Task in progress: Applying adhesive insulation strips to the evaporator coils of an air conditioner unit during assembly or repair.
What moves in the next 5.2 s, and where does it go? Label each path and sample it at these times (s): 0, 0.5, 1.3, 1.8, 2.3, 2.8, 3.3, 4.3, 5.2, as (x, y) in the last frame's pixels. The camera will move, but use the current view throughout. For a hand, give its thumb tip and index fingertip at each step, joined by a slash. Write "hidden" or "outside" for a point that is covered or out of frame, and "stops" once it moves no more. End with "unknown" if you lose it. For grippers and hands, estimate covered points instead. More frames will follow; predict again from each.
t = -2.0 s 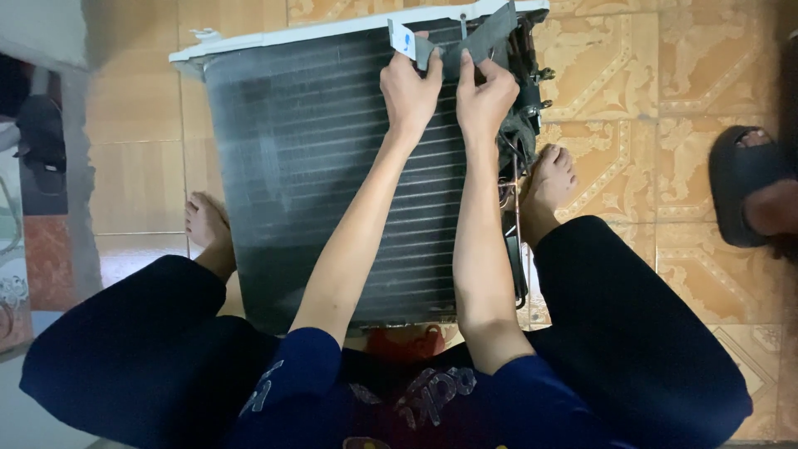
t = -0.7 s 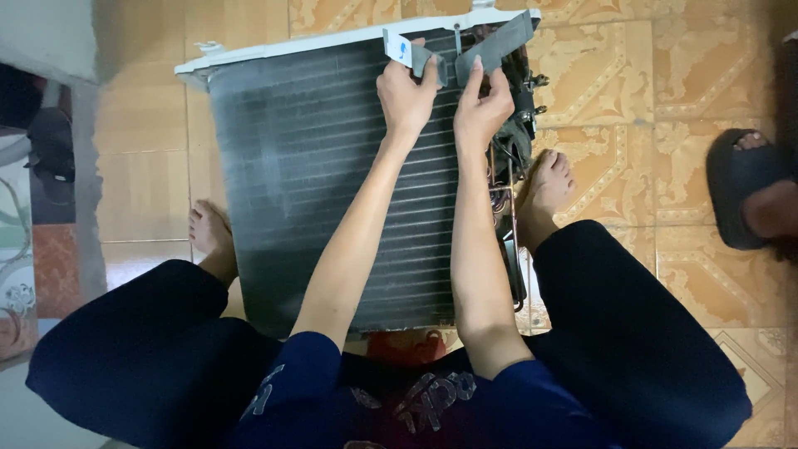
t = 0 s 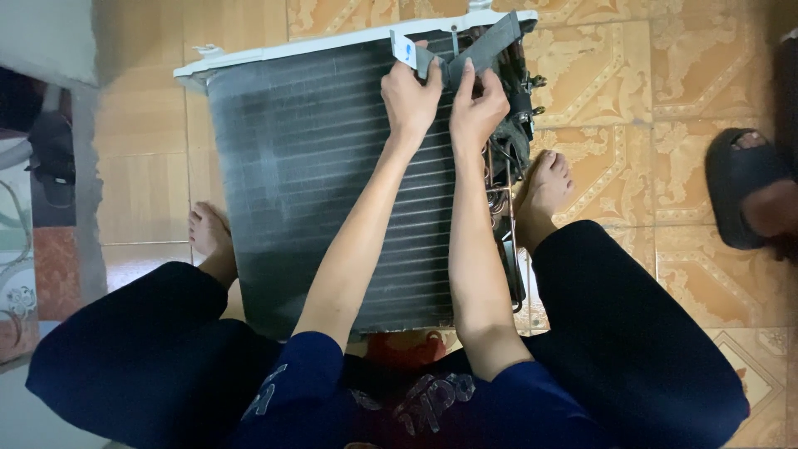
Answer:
bent metal strip with white and blue label: (418, 56) (418, 56) (421, 52) (395, 66) (418, 123) (426, 134) (432, 128) (440, 121) (443, 126)
flat grey metal strip: (486, 46) (483, 46) (478, 42) (503, 44) (558, 83) (522, 120) (514, 110) (507, 114) (516, 115)
left hand: (434, 63)/(424, 47) (435, 64)/(424, 48) (437, 60)/(426, 45) (416, 71)/(406, 52) (441, 120)/(430, 104) (461, 132)/(447, 132) (459, 138)/(444, 120) (462, 135)/(453, 134) (464, 131)/(456, 149)
right hand: (472, 64)/(473, 92) (469, 63)/(470, 93) (465, 61)/(471, 90) (487, 59)/(482, 92) (536, 86)/(532, 95) (502, 127)/(503, 152) (499, 128)/(497, 147) (492, 132)/(494, 160) (499, 128)/(494, 152)

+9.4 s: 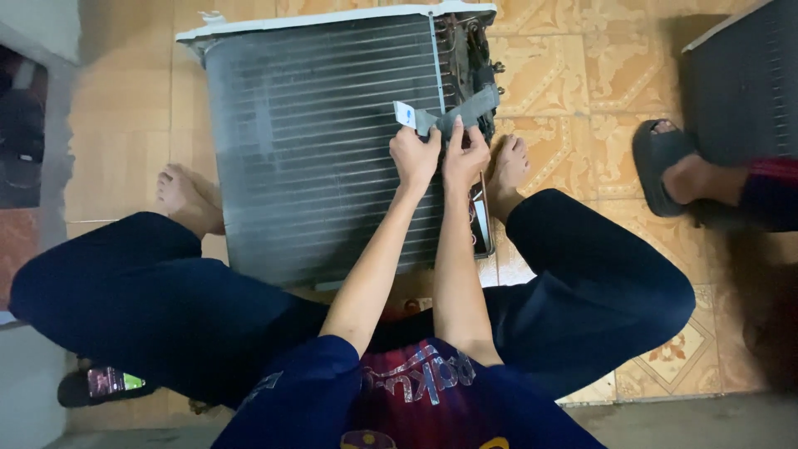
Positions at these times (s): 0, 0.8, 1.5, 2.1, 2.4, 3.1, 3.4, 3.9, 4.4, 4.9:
bent metal strip with white and blue label: (416, 118) (417, 118) (415, 119) (414, 121) (389, 125) (407, 127) (394, 127) (397, 136) (408, 134) (407, 134)
flat grey metal strip: (471, 110) (471, 108) (471, 111) (473, 112) (420, 33) (460, 92) (469, 106) (479, 122) (466, 118) (470, 119)
left hand: (433, 127)/(427, 142) (434, 126)/(428, 142) (432, 126)/(426, 143) (433, 128)/(426, 144) (427, 135)/(425, 153) (427, 130)/(408, 110) (421, 132)/(402, 112) (419, 134)/(413, 146) (431, 134)/(423, 144) (426, 134)/(420, 140)
right hand: (459, 121)/(456, 138) (460, 121)/(456, 139) (460, 121)/(460, 145) (459, 122)/(460, 148) (425, 106)/(447, 147) (504, 133)/(507, 138) (423, 124)/(423, 122) (460, 130)/(465, 134) (448, 129)/(449, 136) (451, 133)/(454, 136)

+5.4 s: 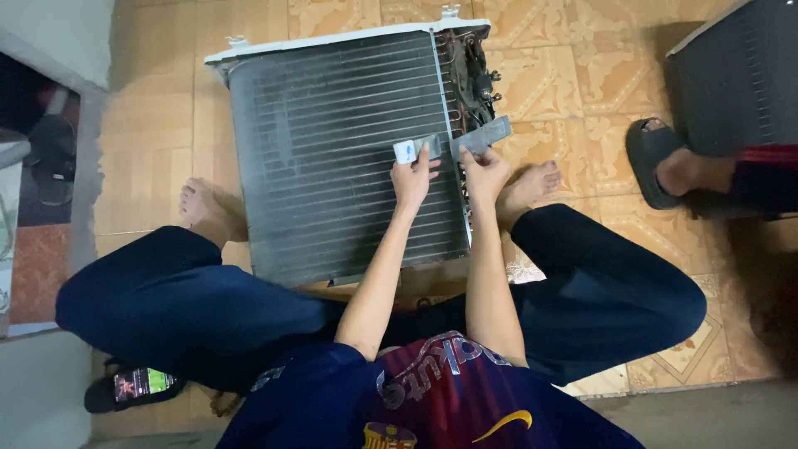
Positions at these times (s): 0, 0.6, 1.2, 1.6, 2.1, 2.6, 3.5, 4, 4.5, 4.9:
left hand: (429, 145)/(424, 151) (433, 152)/(431, 162) (437, 154)/(436, 166) (437, 154)/(435, 165) stops

